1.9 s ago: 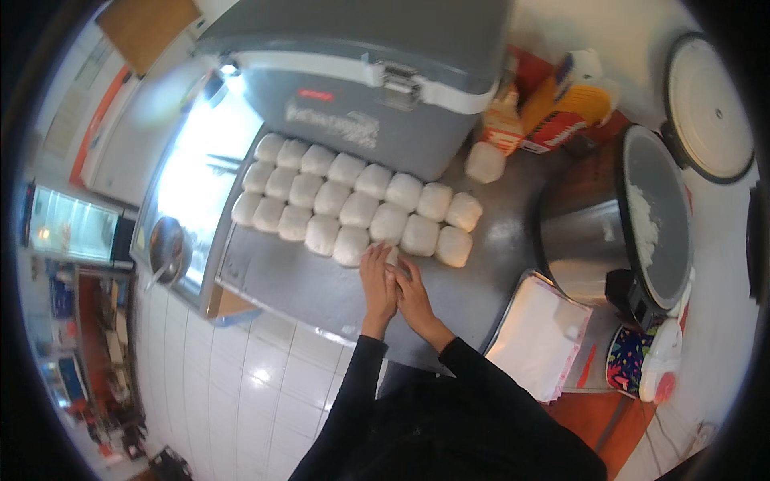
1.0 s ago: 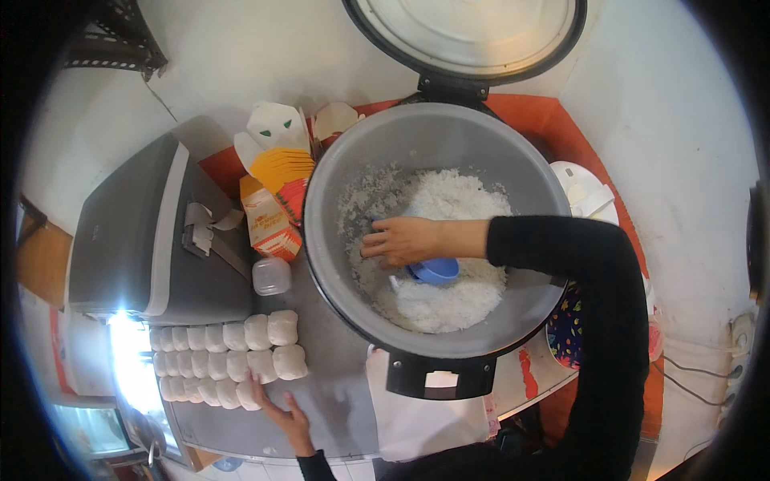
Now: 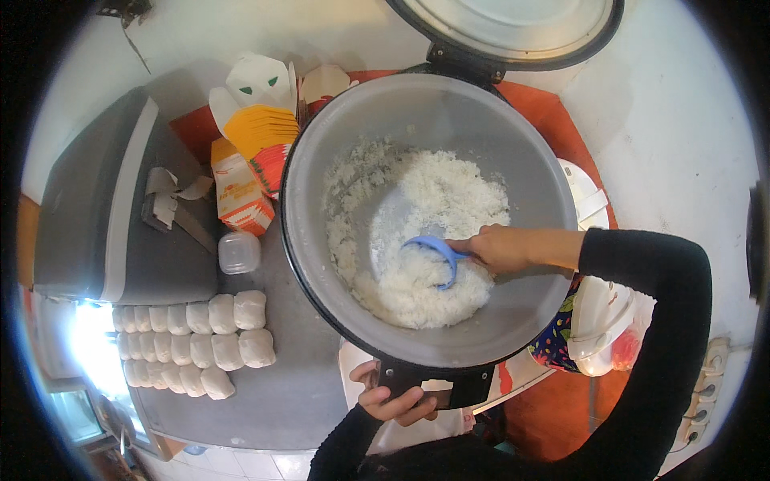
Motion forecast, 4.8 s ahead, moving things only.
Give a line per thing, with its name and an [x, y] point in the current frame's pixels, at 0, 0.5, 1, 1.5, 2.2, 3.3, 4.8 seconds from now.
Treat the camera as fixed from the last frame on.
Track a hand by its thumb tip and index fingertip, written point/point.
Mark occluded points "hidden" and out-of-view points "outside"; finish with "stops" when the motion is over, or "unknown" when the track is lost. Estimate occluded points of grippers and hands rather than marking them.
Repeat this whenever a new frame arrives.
blue plastic rice scoop: [433, 259] [399, 316] [395, 281] [422, 226] [405, 375] [458, 271] [458, 271]
left hand: [440, 418]/[432, 407] [441, 411]/[432, 416] [439, 402]/[427, 386] [418, 368]/[420, 365] [381, 421]/[362, 371] [378, 371]/[377, 361] [391, 388]/[404, 362]
right hand: [481, 258]/[442, 245] [462, 323]/[427, 288] [471, 320]/[433, 280] [494, 326]/[469, 285] [441, 402]/[414, 393] [430, 382]/[428, 367] [440, 367]/[438, 352]

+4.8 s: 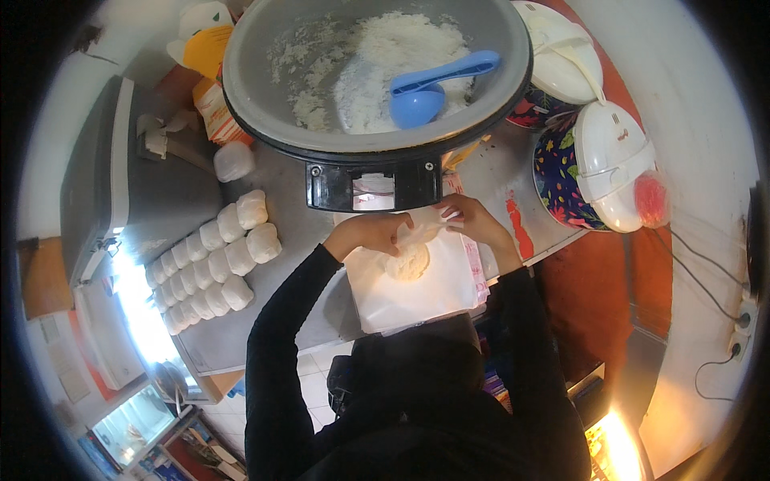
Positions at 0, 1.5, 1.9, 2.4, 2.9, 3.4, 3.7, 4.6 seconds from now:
paper-wrapped rice ball: [407, 259] [403, 275] [415, 258] [409, 258] [410, 259] [406, 261] [407, 257] [407, 264]
left hand: [397, 255]/[409, 228] [420, 293]/[436, 262] [402, 272]/[408, 252] [386, 265]/[379, 252] [387, 274]/[388, 265] [376, 279]/[382, 267] [384, 260]/[386, 250] [417, 259]/[404, 244]
right hand: [445, 225]/[439, 208] [451, 289]/[443, 276] [441, 245]/[447, 236] [439, 252]/[442, 239] [438, 257]/[436, 245] [449, 261]/[438, 253] [437, 248]/[429, 235] [432, 269]/[434, 260]

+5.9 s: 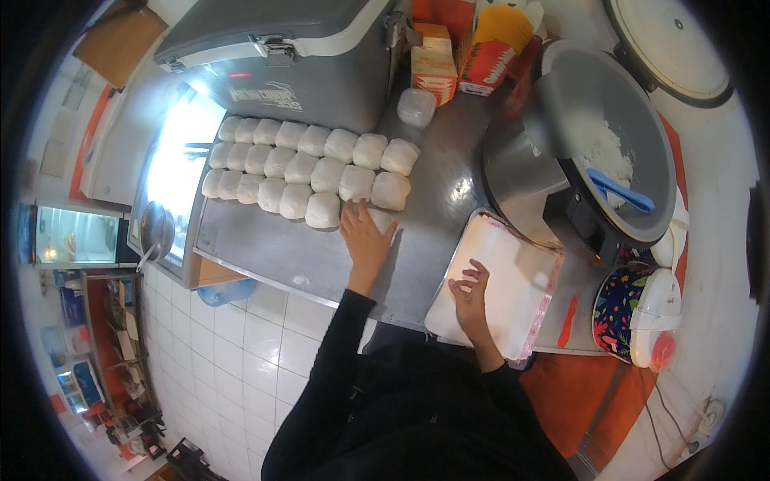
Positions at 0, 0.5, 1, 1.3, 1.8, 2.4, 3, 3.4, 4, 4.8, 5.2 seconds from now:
blue plastic rice scoop: [614, 190] [614, 190] [614, 190] [614, 190] [614, 190] [598, 171] [560, 187] [525, 188] [558, 190] [521, 301] [478, 280]
paper-wrapped rice ball: [380, 222] [362, 222] [349, 218] [351, 215] [325, 206] [354, 214] stops
left hand: [394, 222]/[368, 205] [363, 226]/[356, 207] [335, 220]/[336, 205] [368, 213]/[366, 194] [365, 206]/[360, 186] [532, 280]/[542, 257] [565, 280]/[562, 271] [559, 283]/[553, 278] [559, 273]/[564, 246] [464, 317]/[480, 265] [463, 315]/[475, 257]
right hand: [450, 282]/[472, 261] [398, 279]/[396, 265] [356, 241]/[351, 216] [379, 240]/[381, 213] [634, 171]/[633, 156] [619, 172]/[604, 156] [592, 189]/[575, 169] [569, 203]/[557, 165] [618, 224]/[603, 173] [538, 326]/[552, 300] [512, 306]/[499, 283]

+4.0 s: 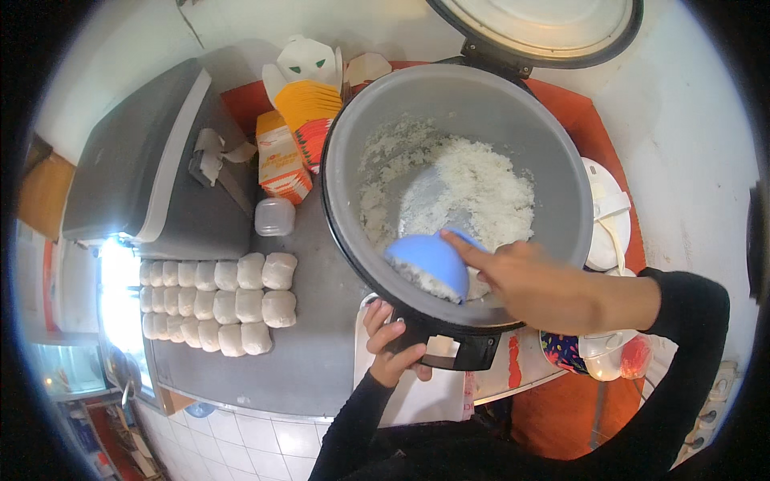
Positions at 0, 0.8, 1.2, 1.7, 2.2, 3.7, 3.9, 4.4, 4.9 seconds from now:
blue plastic rice scoop: [430, 262] [450, 365] [406, 351] [464, 341] [459, 206] stops
left hand: [429, 376]/[424, 350] [393, 397]/[387, 350] [393, 395]/[379, 344] [384, 389]/[378, 361] [375, 374]/[375, 373] [394, 334]/[387, 311] [401, 338]/[396, 314] [412, 356]/[420, 340] [423, 380]/[440, 356]
right hand: [496, 297]/[461, 238] [460, 396]/[469, 367] [438, 374]/[410, 364] [502, 399]/[493, 406] [466, 392]/[461, 389] [446, 333]/[450, 316] [454, 335]/[459, 319] [458, 348]/[464, 338] [448, 402]/[448, 393]

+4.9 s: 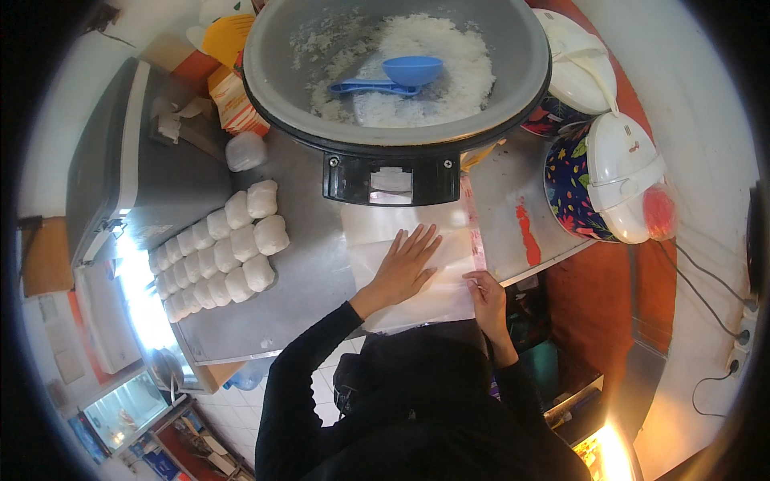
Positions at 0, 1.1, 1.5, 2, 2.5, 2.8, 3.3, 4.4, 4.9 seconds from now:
paper-wrapped rice ball: [413, 265] [414, 259] [416, 259] [416, 263] [422, 269] [428, 267] [416, 268] [296, 262] [284, 259]
left hand: [430, 270]/[441, 238] [388, 260]/[379, 246] [389, 270]/[389, 259] [384, 287]/[390, 272] [402, 256]/[403, 249] [413, 247]/[410, 242] [412, 261]/[401, 247] [309, 251]/[281, 261] [309, 261]/[285, 247]
right hand: [464, 291]/[462, 281] [443, 247]/[444, 235] [441, 250]/[441, 238] [457, 262]/[443, 254] [446, 271]/[442, 257] [448, 273]/[444, 261] [437, 253]/[436, 252] [289, 240]/[265, 217] [293, 235]/[260, 214]

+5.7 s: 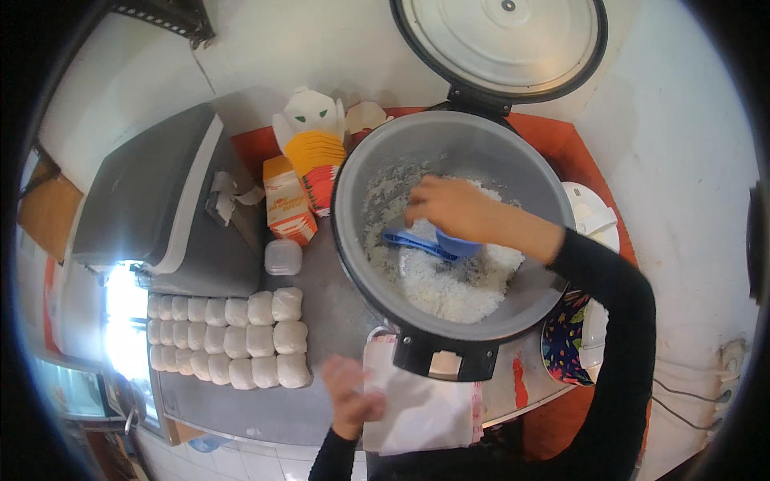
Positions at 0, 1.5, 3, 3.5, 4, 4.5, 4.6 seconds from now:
blue plastic rice scoop: [452, 244] [409, 299] [401, 271] [448, 239] [456, 392] [422, 392] [421, 391]
left hand: [392, 389]/[378, 380] [461, 405]/[462, 392] [459, 373]/[475, 368] [452, 372]/[465, 359] [401, 420]/[389, 376] unknown
right hand: [432, 228]/[416, 230] [459, 301]/[427, 276] [448, 296]/[416, 256] [480, 299]/[468, 288] [470, 418]/[465, 398] [453, 402]/[423, 401] [455, 399]/[424, 400]

